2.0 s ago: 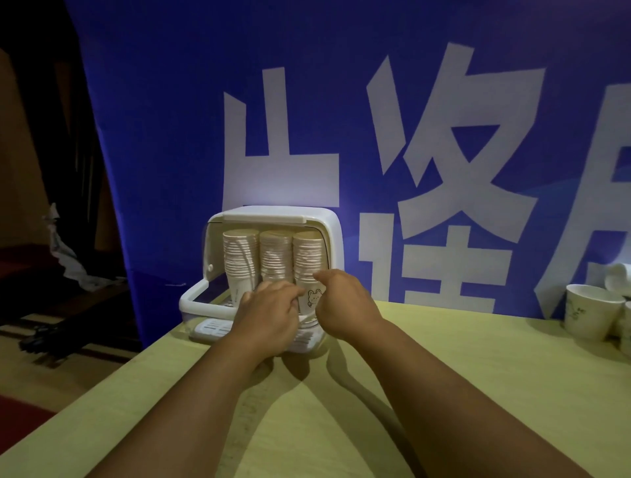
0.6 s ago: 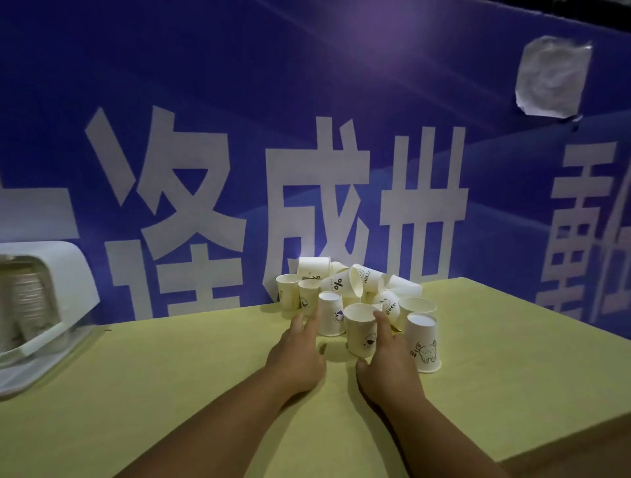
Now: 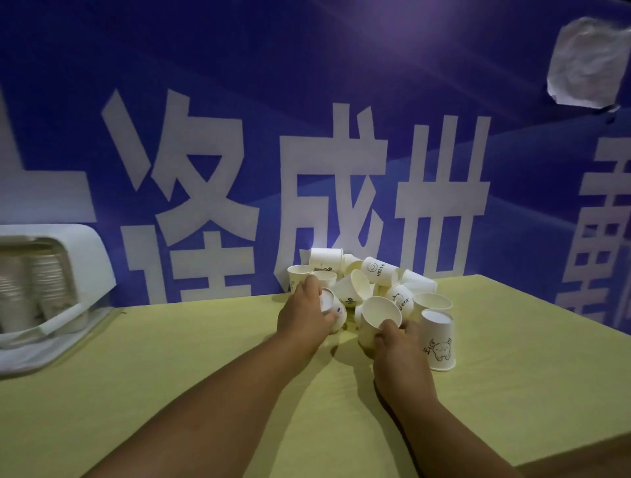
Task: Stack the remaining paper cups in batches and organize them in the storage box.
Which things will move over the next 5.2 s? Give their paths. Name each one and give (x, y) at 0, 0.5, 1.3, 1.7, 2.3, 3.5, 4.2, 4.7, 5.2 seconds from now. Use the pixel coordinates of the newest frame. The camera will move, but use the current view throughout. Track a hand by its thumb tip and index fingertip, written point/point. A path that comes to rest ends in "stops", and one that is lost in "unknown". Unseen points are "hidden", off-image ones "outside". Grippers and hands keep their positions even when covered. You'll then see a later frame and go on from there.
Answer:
white paper cup with blue print: (332, 309) (208, 335) (8, 285) (31, 319) (27, 329) hidden hidden hidden hidden
paper cup with small dark logo: (379, 322) (299, 319) (68, 249) (47, 278) (15, 308) (22, 317) stops
paper cup with percent sign: (352, 288) (352, 288) (352, 288) (352, 288) (352, 288) (352, 288) (352, 288) (329, 301) (193, 306)
white paper cup with line drawing: (359, 315) (359, 315) (359, 315) (359, 315) (359, 315) (359, 315) (359, 315) (367, 315) (241, 319)
left hand: (338, 307)/(322, 286) (203, 365)/(173, 337) outside (25, 318)/(6, 309) outside (203, 355)/(197, 362) (329, 335)/(335, 283) (321, 312)/(321, 314) (168, 293)/(168, 300)
right hand: (384, 335)/(380, 340) (306, 336)/(302, 334) (79, 259)/(71, 257) (53, 282)/(52, 280) (24, 304)/(29, 288) (284, 344)/(279, 345) (369, 342)/(378, 317) (357, 344)/(361, 320) (254, 310)/(254, 304)

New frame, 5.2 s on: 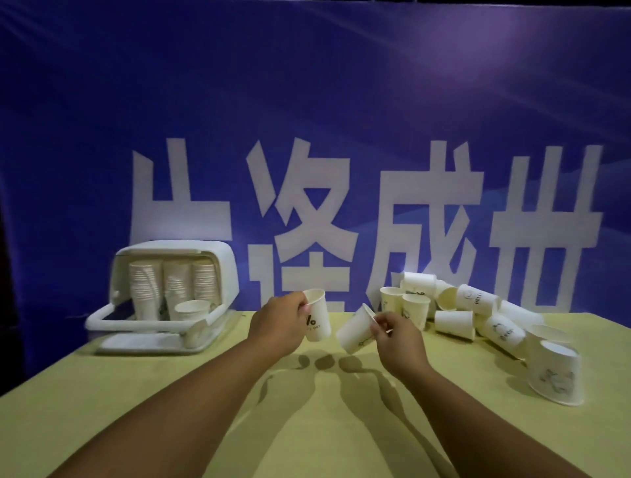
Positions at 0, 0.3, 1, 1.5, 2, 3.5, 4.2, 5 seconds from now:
paper cup with percent sign: (314, 314) (247, 301) (192, 300) (195, 314) hidden hidden hidden hidden
white paper cup with line drawing: (357, 329) (288, 310) (207, 265) (193, 285) (188, 302) hidden hidden (191, 305)
cream paper cup: (545, 338) (545, 338) (545, 338) (545, 338) (545, 338) (545, 338) (508, 326) (272, 300)
paper cup with cartoon animal: (557, 373) (557, 373) (557, 373) (557, 373) (557, 373) (557, 373) (547, 357) (330, 304)
left hand: (306, 301)/(304, 307) (233, 294)/(230, 305) (178, 301)/(179, 301) (181, 310)/(165, 274) (181, 312)/(180, 292) (479, 367)/(494, 329) (493, 325)/(498, 331) (262, 300)/(263, 300)
right hand: (372, 322)/(371, 317) (303, 307)/(303, 304) (223, 261)/(223, 256) (205, 291)/(201, 283) (202, 313)/(194, 296) (529, 376)/(582, 347) (527, 368)/(551, 347) (319, 311)/(343, 295)

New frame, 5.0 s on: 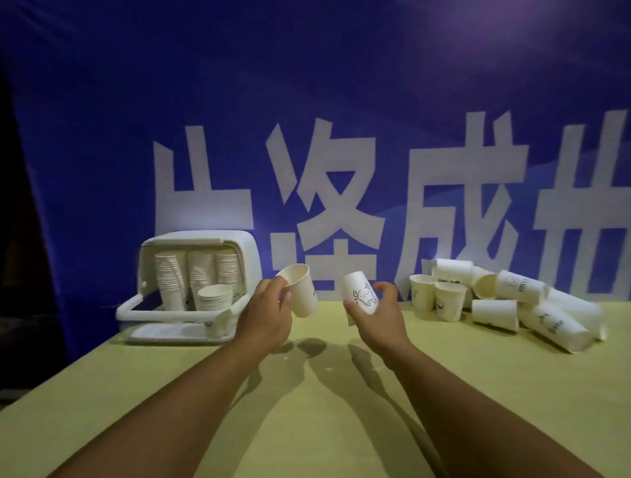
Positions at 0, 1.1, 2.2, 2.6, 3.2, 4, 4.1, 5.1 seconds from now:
cream paper cup: (298, 290) (215, 295) hidden hidden hidden hidden hidden hidden
paper cup with cartoon animal: (359, 294) (227, 267) (213, 291) (213, 290) (213, 290) hidden hidden hidden
paper cup with dark swan logo: (450, 301) (450, 301) (450, 301) (450, 301) (450, 301) (444, 298) (440, 303) (235, 264)
white paper cup with small print: (495, 314) (495, 314) (495, 314) (495, 314) (495, 314) (495, 314) (499, 306) (297, 284)
left hand: (288, 289)/(288, 290) (220, 296)/(201, 279) (206, 295)/(202, 277) (269, 319)/(268, 322) (425, 356)/(412, 322) (436, 320)/(441, 290) (430, 316)/(435, 303) (223, 276)/(221, 279)
right hand: (347, 300)/(373, 284) (218, 266)/(232, 252) (223, 304)/(215, 279) (295, 313)/(300, 314) (461, 363)/(495, 333) (459, 337)/(493, 307) (467, 335)/(493, 308) (306, 300)/(307, 288)

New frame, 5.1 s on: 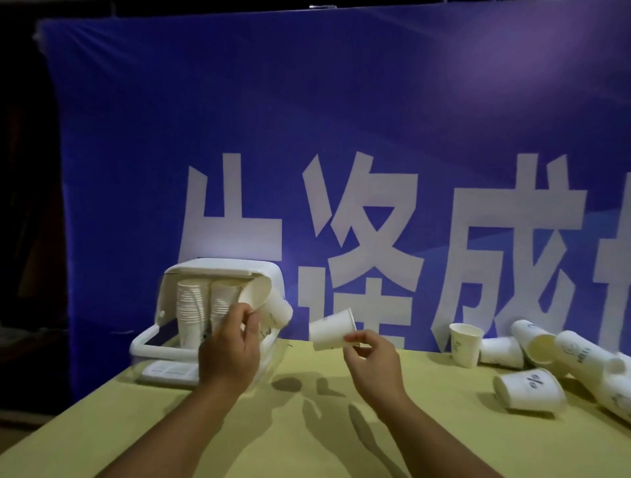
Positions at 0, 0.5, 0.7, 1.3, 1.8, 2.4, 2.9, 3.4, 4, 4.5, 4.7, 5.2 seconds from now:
paper cup with dark swan logo: (266, 302) (239, 313) (243, 324) hidden hidden hidden hidden hidden hidden hidden hidden hidden
white paper cup with small print: (332, 329) (280, 288) (265, 290) (242, 306) (243, 321) (238, 320) (238, 320) (238, 320) (238, 320) hidden hidden hidden
paper cup with percent sign: (529, 390) (529, 390) (529, 390) (529, 390) (529, 390) (529, 390) outside (505, 443) (367, 399) (258, 308) (235, 294) (238, 302)
HELLO smiley paper cup: (587, 357) (587, 357) (587, 357) (587, 357) (587, 357) (587, 357) (587, 357) (485, 371) (436, 370) (338, 344) (306, 301) (276, 267)
left hand: (256, 316)/(253, 319) (229, 320)/(228, 318) (241, 326)/(237, 320) (234, 325)/(221, 289) (238, 328)/(233, 312) (450, 420)/(436, 427) outside/(556, 461) (531, 477)/(484, 433) (384, 428)/(354, 394) (275, 321)/(237, 286) (254, 307)/(228, 293) (237, 310)/(233, 313)
right hand: (344, 350)/(346, 336) (298, 298)/(303, 290) (281, 298)/(279, 288) (249, 315)/(242, 305) (253, 342)/(252, 317) (460, 394)/(465, 399) (536, 450)/(531, 407) (506, 417)/(497, 377) (445, 396)/(454, 372) (318, 358)/(344, 317) (302, 310)/(313, 305) (286, 278)/(283, 274)

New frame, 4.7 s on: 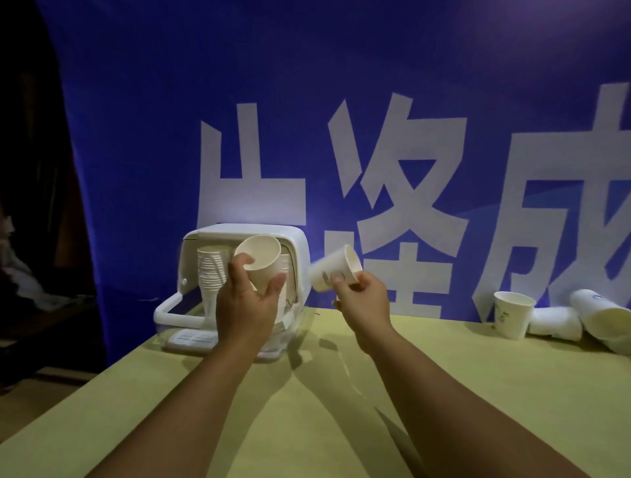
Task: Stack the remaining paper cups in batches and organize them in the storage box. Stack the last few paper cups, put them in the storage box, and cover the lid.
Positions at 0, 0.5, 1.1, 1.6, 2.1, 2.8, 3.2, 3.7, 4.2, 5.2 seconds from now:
paper cup with percent sign: (259, 260) (262, 269) (260, 293) hidden hidden hidden hidden hidden hidden hidden
HELLO smiley paper cup: (335, 268) (302, 231) (275, 266) (268, 284) (264, 286) (264, 286) hidden hidden hidden hidden
paper cup with green print: (513, 314) (513, 314) (513, 314) (513, 314) (513, 314) (513, 314) (513, 314) (513, 314) (485, 319) (267, 258)
Bear print paper cup: outside outside outside outside outside outside outside outside outside (354, 294)
left hand: (281, 274)/(251, 259) (261, 277)/(257, 281) (276, 293)/(239, 253) (259, 285)/(252, 273) (302, 301)/(298, 308) (605, 446)/(595, 418) (596, 402)/(566, 355) (538, 350)/(533, 316) (503, 348)/(499, 328) (262, 280)/(263, 272)
right hand: (333, 277)/(346, 272) (314, 241)/(310, 237) (281, 271)/(279, 269) (283, 290)/(278, 277) (308, 291)/(313, 280) outside outside outside outside (343, 297)/(366, 284)

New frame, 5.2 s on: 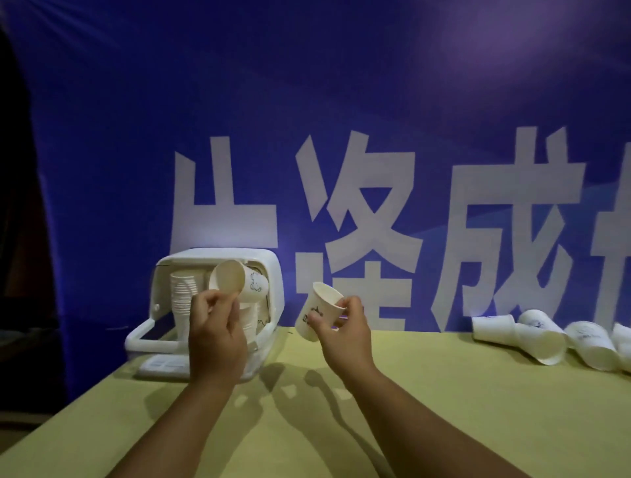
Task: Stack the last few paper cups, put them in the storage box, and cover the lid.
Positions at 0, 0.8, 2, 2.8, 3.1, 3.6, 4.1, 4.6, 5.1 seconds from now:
paper cup with green print: (240, 281) (237, 309) hidden hidden hidden hidden hidden hidden hidden
Bear print paper cup: (320, 310) (254, 269) (241, 297) (241, 297) (241, 297) (241, 297) (241, 297) (241, 297) hidden
paper cup with blue swan logo: (541, 343) (541, 343) (541, 343) (541, 343) (541, 343) (531, 341) (527, 380) (364, 343) (253, 285)
plain white paper cup: outside outside outside outside outside outside (579, 340) (403, 323) (315, 286)
left hand: (234, 302)/(235, 294) (249, 329)/(234, 300) (268, 341)/(271, 331) (549, 422)/(536, 382) (549, 391)/(546, 353) (556, 375)/(520, 358) (516, 385)/(510, 380) (359, 347)/(355, 338) (240, 296)/(238, 301)
right hand: (310, 314)/(331, 301) (259, 278)/(255, 273) (313, 330)/(318, 329) (619, 419)/outside (611, 407)/outside (601, 394)/outside (570, 373)/(603, 340) (397, 344)/(403, 317) (315, 296)/(314, 292)

